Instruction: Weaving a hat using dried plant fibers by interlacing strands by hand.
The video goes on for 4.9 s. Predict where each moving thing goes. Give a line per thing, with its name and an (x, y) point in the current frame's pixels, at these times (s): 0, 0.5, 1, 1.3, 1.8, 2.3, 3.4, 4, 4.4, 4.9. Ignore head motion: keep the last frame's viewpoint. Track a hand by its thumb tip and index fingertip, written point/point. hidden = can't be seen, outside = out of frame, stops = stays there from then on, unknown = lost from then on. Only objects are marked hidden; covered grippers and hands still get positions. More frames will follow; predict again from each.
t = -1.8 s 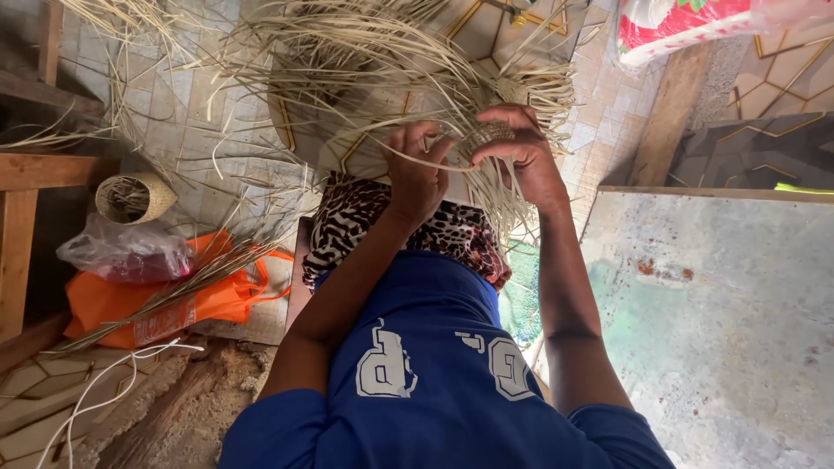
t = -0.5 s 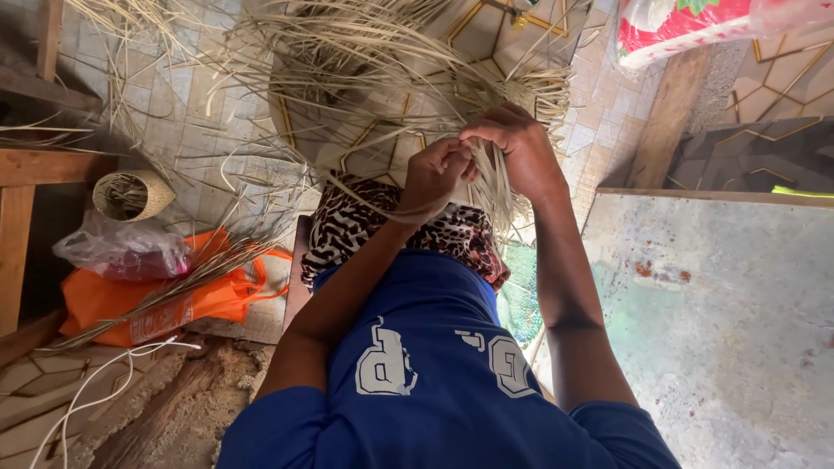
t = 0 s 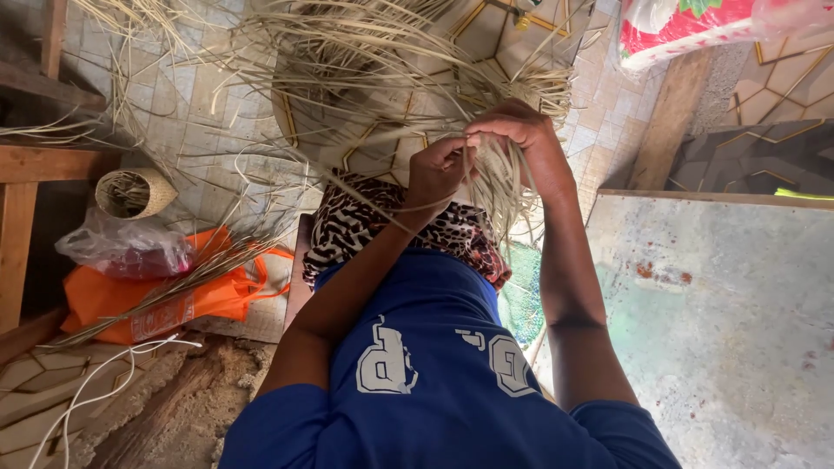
left hand: (472, 149)/(475, 145) (467, 148)/(473, 149) (462, 147)/(470, 150) (476, 153)/(475, 151) (469, 153)/(477, 154) (476, 153)/(480, 162) (465, 160)/(472, 158) (469, 159)/(474, 163) (465, 156)/(476, 159) (482, 149)/(479, 154)
right hand: (473, 134)/(465, 130) (471, 150)/(469, 144) (474, 151)/(469, 152) (479, 136)/(476, 135) (484, 149)/(475, 153) (484, 139)/(477, 135) (479, 154)/(472, 151) (475, 138)/(472, 131) (478, 149)/(481, 144) (454, 163)/(454, 144)

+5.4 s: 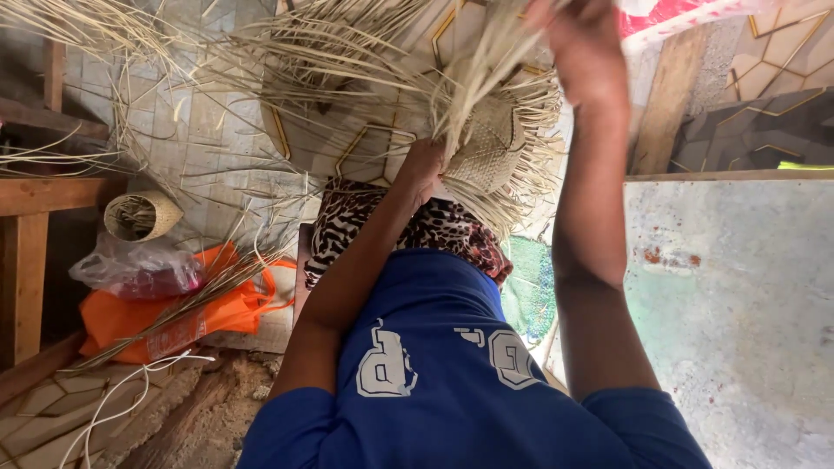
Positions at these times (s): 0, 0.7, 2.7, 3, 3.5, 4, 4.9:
left hand: (449, 141)/(451, 157) (419, 91)/(416, 93) (459, 108)/(456, 119) (424, 166)/(428, 166) (437, 154)/(443, 166) (444, 155)/(450, 157) (454, 163)/(459, 162)
right hand: (546, 23)/(546, 6) (486, 163)/(488, 160) (346, 279)/(328, 265) (475, 150)/(467, 139) (498, 192)/(498, 193) (484, 153)/(462, 127) (476, 138)/(467, 138)

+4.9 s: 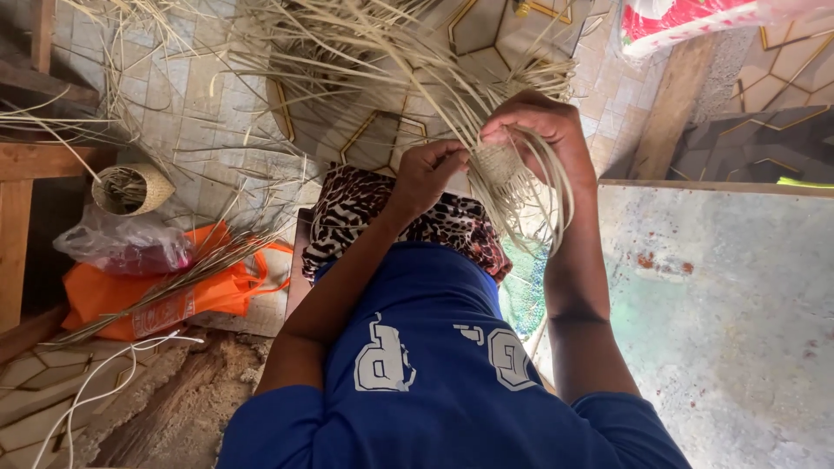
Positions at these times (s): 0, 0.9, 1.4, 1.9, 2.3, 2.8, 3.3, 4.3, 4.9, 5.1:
left hand: (467, 157)/(471, 157) (448, 140)/(455, 143) (473, 146)/(474, 147) (468, 142)/(477, 143) (477, 147)/(485, 156) (480, 150)/(485, 148) (489, 150)/(488, 147) (483, 160)/(486, 158) (484, 165)/(481, 163) (485, 157)/(479, 166)
right hand: (492, 133)/(484, 132) (478, 164)/(478, 157) (470, 138)/(470, 131) (489, 153)/(478, 145) (475, 143)/(476, 145) (479, 140)/(475, 125) (490, 138)/(477, 132) (486, 141)/(475, 142) (487, 139)/(473, 142) (478, 144)/(474, 139)

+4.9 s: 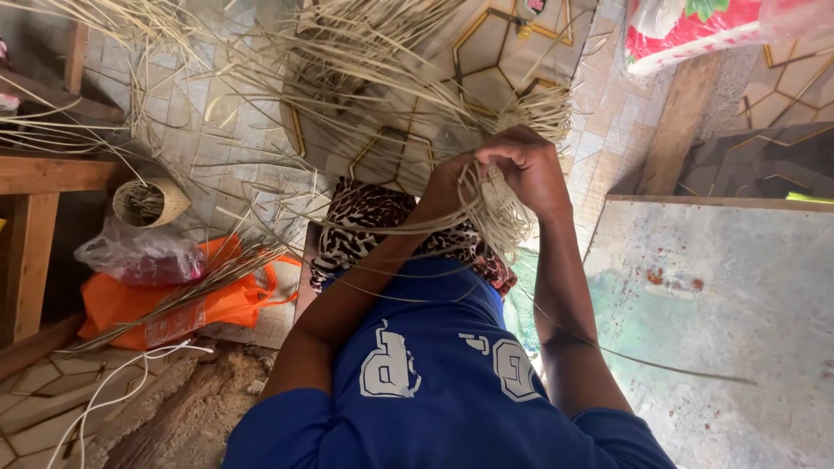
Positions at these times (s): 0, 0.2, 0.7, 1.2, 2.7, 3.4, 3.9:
partly woven straw hat with long loose strands: (498, 169) (502, 177) (496, 167) (495, 168) (500, 160) (501, 153) (498, 149)
left hand: (486, 180)/(484, 178) (488, 172)/(482, 180) (475, 153)/(477, 155) (491, 150)/(485, 129) (470, 143)/(471, 137) (479, 129)/(474, 142) (421, 148)/(426, 146)
right hand: (489, 155)/(476, 158) (480, 160)/(477, 156) (475, 197)/(473, 147) (475, 163)/(485, 145) (476, 134)/(472, 124) (466, 133)/(470, 137) (437, 177)/(434, 157)

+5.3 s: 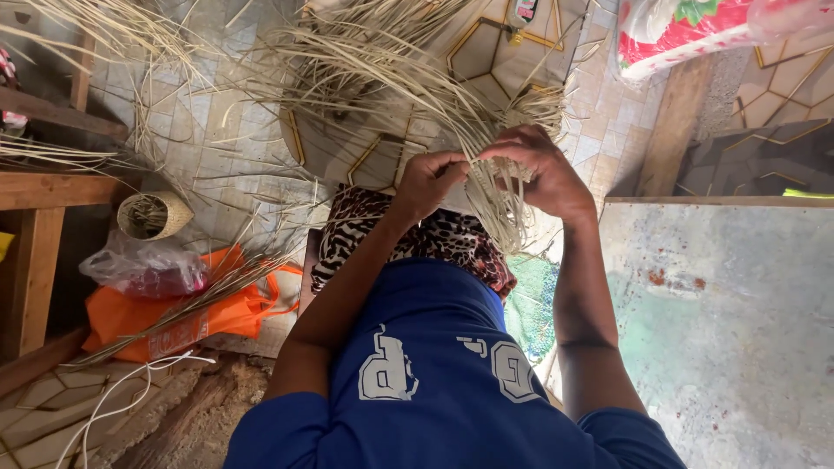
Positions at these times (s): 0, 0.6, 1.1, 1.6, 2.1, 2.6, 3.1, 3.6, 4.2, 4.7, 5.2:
left hand: (465, 165)/(472, 164) (472, 171)/(477, 166) (475, 169)/(480, 162) (453, 150)/(464, 157) (470, 159)/(470, 161) (474, 154)/(480, 155) (477, 164)/(484, 162) (469, 157)/(478, 160) (482, 168)/(484, 166) (481, 167)/(485, 168) (478, 161)/(482, 166)
right hand: (494, 177)/(482, 152) (504, 180)/(484, 158) (478, 167)/(481, 158) (485, 178)/(488, 169) (477, 162)/(478, 155) (485, 177)/(486, 162) (481, 147)/(478, 140) (481, 164)/(482, 166) (479, 155)/(486, 151) (490, 153)/(482, 153) (492, 166)/(486, 166)

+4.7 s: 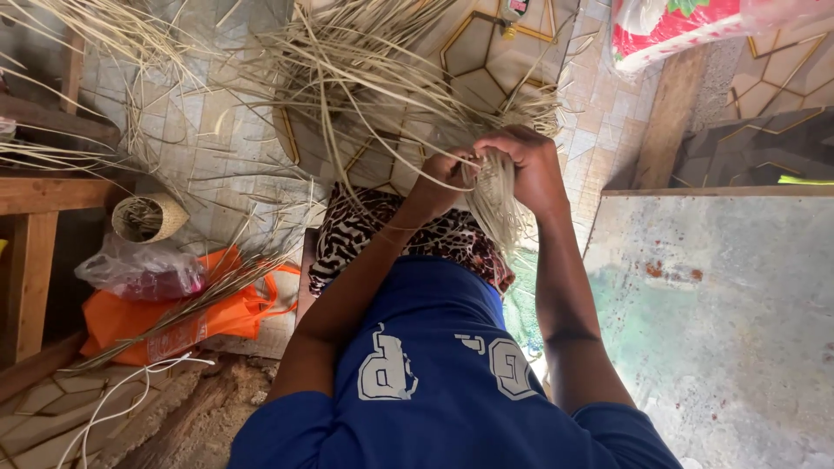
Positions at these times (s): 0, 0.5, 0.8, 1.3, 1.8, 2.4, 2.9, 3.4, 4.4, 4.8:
left hand: (477, 162)/(480, 163) (473, 156)/(477, 161) (478, 155)/(479, 169) (481, 161)/(479, 170) (472, 172)/(473, 167) (478, 169)/(480, 159) (473, 146)/(463, 154) (489, 139)/(489, 124) outside (460, 145)/(466, 165)
right hand: (485, 148)/(477, 147) (488, 161)/(481, 161) (494, 147)/(482, 144) (489, 151)/(481, 151) (488, 156)/(480, 160) (484, 152)/(487, 145) (475, 187)/(477, 137) (473, 165)/(493, 148) (549, 215)/(617, 198) (525, 155)/(530, 150)

